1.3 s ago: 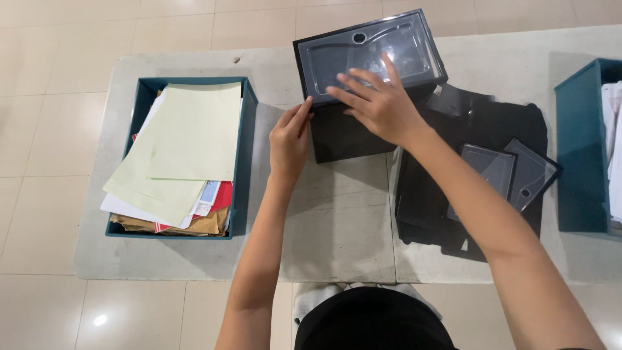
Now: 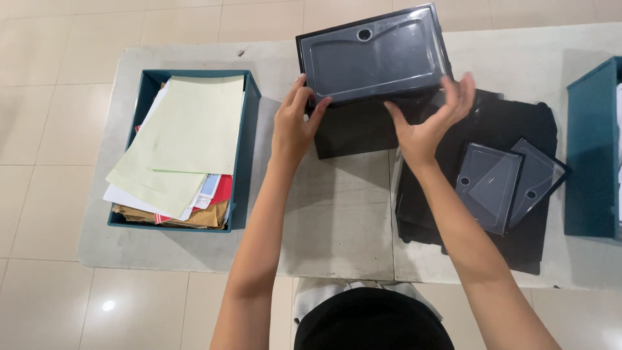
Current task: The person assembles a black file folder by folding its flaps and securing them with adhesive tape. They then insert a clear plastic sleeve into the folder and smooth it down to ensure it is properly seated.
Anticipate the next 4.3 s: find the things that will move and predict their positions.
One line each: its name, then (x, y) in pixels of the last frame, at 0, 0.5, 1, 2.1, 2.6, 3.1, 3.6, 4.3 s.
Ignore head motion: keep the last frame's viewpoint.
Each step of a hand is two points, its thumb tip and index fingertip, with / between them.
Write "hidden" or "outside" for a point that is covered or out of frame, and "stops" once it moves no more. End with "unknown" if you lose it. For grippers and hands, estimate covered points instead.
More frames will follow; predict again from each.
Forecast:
clear plastic panel with black frame: (373, 56) (375, 56) (377, 57) (375, 55) (374, 57) (374, 57) (373, 56) (358, 55)
left hand: (328, 101)/(310, 101) (336, 111)/(318, 73) (336, 111)/(321, 77) (333, 110)/(317, 77) (333, 112)/(317, 79) (330, 112)/(326, 79) (331, 110)/(325, 77) (292, 76)/(286, 53)
right hand: (391, 101)/(436, 81) (402, 107)/(428, 71) (411, 98)/(425, 79) (365, 119)/(371, 99) (378, 109)/(375, 105) (383, 105)/(407, 99) (408, 98)/(454, 58) (401, 107)/(426, 75)

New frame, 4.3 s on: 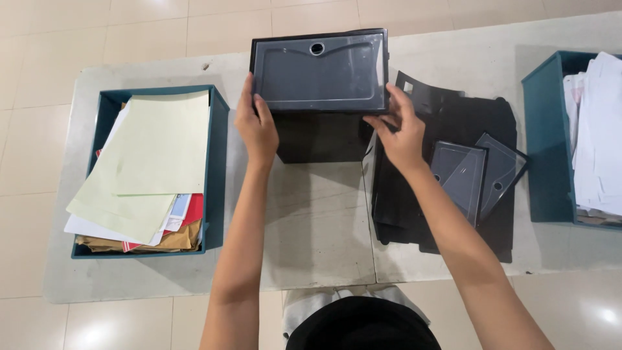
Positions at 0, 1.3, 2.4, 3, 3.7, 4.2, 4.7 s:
left hand: (256, 96)/(248, 74) (311, 99)/(267, 85) (364, 109)/(307, 77) (356, 112)/(302, 78) stops
right hand: (367, 118)/(387, 87) (365, 127)/(377, 106) (366, 126)/(374, 120) stops

